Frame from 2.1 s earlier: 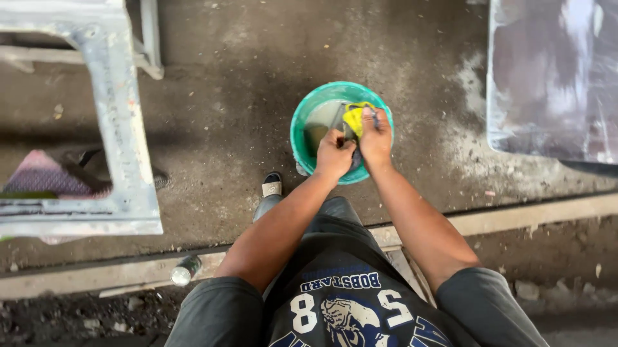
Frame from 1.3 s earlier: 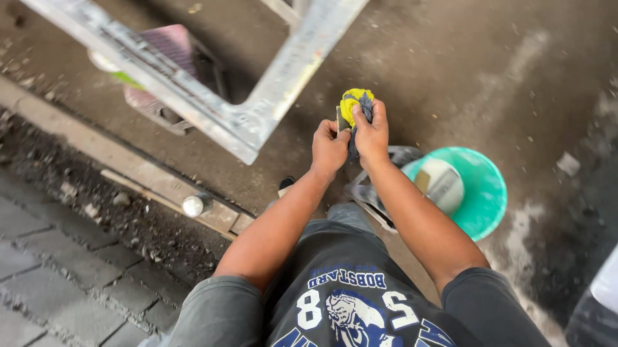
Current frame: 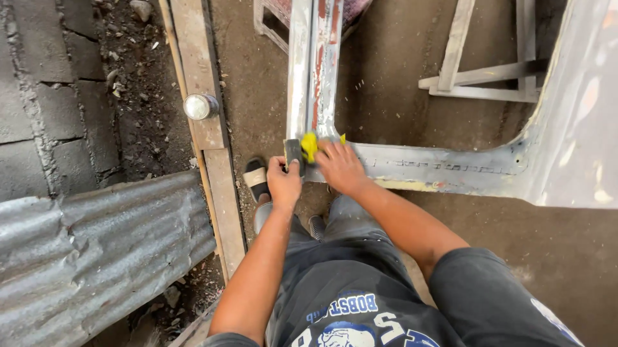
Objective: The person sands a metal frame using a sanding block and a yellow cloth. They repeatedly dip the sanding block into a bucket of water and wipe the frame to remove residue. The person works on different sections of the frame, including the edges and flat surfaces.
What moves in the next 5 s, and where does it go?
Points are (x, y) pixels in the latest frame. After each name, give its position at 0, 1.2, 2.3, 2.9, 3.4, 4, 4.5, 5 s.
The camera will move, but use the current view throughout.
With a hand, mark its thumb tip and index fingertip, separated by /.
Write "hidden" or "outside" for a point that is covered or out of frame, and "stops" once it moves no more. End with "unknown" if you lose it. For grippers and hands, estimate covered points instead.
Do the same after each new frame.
yellow and gray cloth: (313, 146) (342, 152) (302, 163) (293, 157) (300, 145) (294, 149) stops
gray sanding block: (294, 154) (320, 148) (322, 161) (331, 152) (339, 149) (313, 169) (313, 160) (317, 144)
left hand: (296, 160)/(290, 162) (316, 165)/(319, 151) (296, 156)/(300, 150) (303, 176)/(303, 158) (308, 160)/(306, 138) (297, 157)/(293, 136) (295, 162)/(293, 141) (296, 163)/(294, 143)
right hand: (322, 168)/(319, 156) (344, 173)/(351, 156) (325, 161)/(323, 152) (339, 170)/(328, 160) (334, 157)/(343, 141) (313, 171)/(317, 158) (314, 163)/(321, 151) (314, 147)/(318, 137)

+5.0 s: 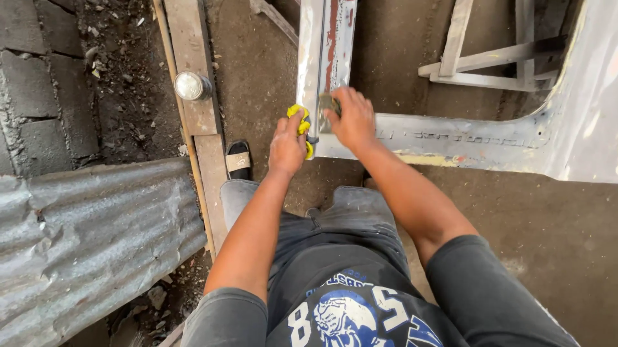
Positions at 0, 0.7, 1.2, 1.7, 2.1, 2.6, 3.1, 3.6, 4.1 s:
yellow and gray cloth: (301, 123) (301, 122) (300, 122) (302, 112) stops
gray sanding block: (328, 109) (324, 144) (323, 125) (330, 105) (325, 117) (329, 98) (328, 93) (328, 90) (326, 97)
left hand: (303, 134)/(301, 111) (304, 132)/(302, 109) (302, 133)/(300, 109) (307, 138)/(309, 114) (315, 141)/(309, 114) (310, 138)/(305, 112) stops
right hand: (325, 114)/(330, 101) (324, 146)/(331, 133) (322, 129)/(328, 116) (325, 109)/(329, 94) (326, 122)/(328, 109) (326, 104)/(334, 90) (325, 97)/(332, 83) (327, 95)/(332, 78) (325, 102)/(328, 85)

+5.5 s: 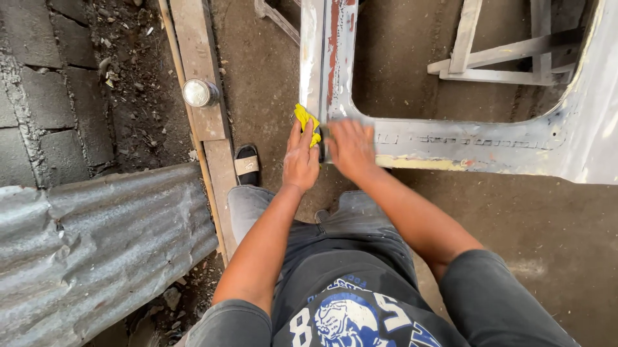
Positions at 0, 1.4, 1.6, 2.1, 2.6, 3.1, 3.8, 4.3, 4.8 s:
yellow and gray cloth: (308, 122) (311, 102) stops
gray sanding block: (326, 135) (345, 102) (342, 102) (345, 107) (348, 103) (348, 98) (345, 67) stops
left hand: (314, 146)/(309, 120) (326, 138)/(326, 106) stops
right hand: (328, 139)/(329, 122) (347, 114)/(345, 95) (346, 112)/(343, 96) (348, 112)/(351, 95) (349, 111)/(353, 94) (348, 107)/(352, 91) (346, 73)/(349, 59) (346, 79)/(351, 68) (348, 74)/(354, 64)

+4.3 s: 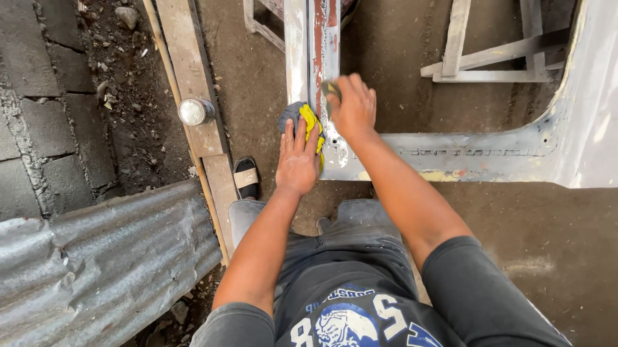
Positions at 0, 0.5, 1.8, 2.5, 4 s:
yellow and gray cloth: (301, 120) (301, 119) (327, 128) (327, 151) (314, 137)
gray sanding block: (331, 91) (333, 88) (363, 122) (363, 136) (343, 141)
left hand: (316, 154)/(315, 124) (317, 154)/(316, 124) (341, 161)/(347, 138) (331, 182)/(340, 158) (319, 173)/(306, 130)
right hand: (331, 98)/(335, 86) (333, 92)/(338, 82) (361, 124)/(368, 117) (361, 138)/(368, 120) (340, 140)/(344, 129)

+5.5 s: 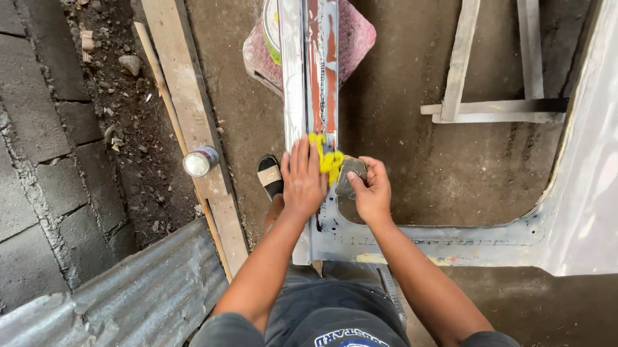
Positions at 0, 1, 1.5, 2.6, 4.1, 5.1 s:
yellow and gray cloth: (324, 158) (292, 88) (292, 82) (295, 83) outside outside
gray sanding block: (351, 175) (331, 109) (326, 96) (329, 29) (330, 23) (334, 16)
left hand: (324, 169)/(311, 139) (307, 94)/(285, 92) (309, 93)/(286, 82) (313, 95)/(288, 83) (312, 15)/outside (312, 12)/outside
right hand: (350, 174)/(359, 159) (331, 113)/(336, 97) (328, 99)/(327, 77) (328, 34)/(332, 8) (335, 21)/outside (334, 11)/outside

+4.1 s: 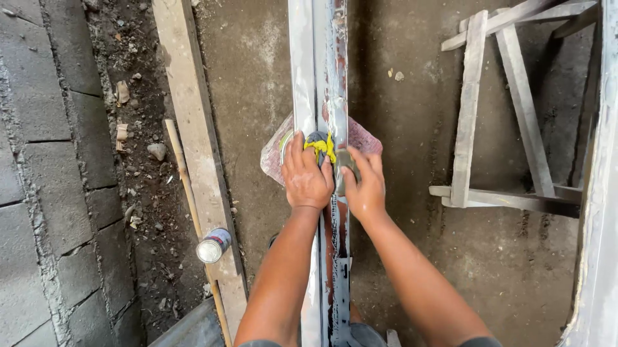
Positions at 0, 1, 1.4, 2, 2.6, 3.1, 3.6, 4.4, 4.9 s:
gray sanding block: (344, 169) (347, 156) (346, 134) (349, 165) (348, 163) (346, 167) (348, 174) (342, 115) (342, 109)
right hand: (348, 166)/(352, 145) (347, 151)/(358, 137) (343, 138)/(354, 121) (347, 163)/(355, 146) (346, 162)/(354, 148) (344, 163)/(353, 148) (345, 173)/(353, 156) (340, 121)/(350, 105) (342, 117)/(351, 103)

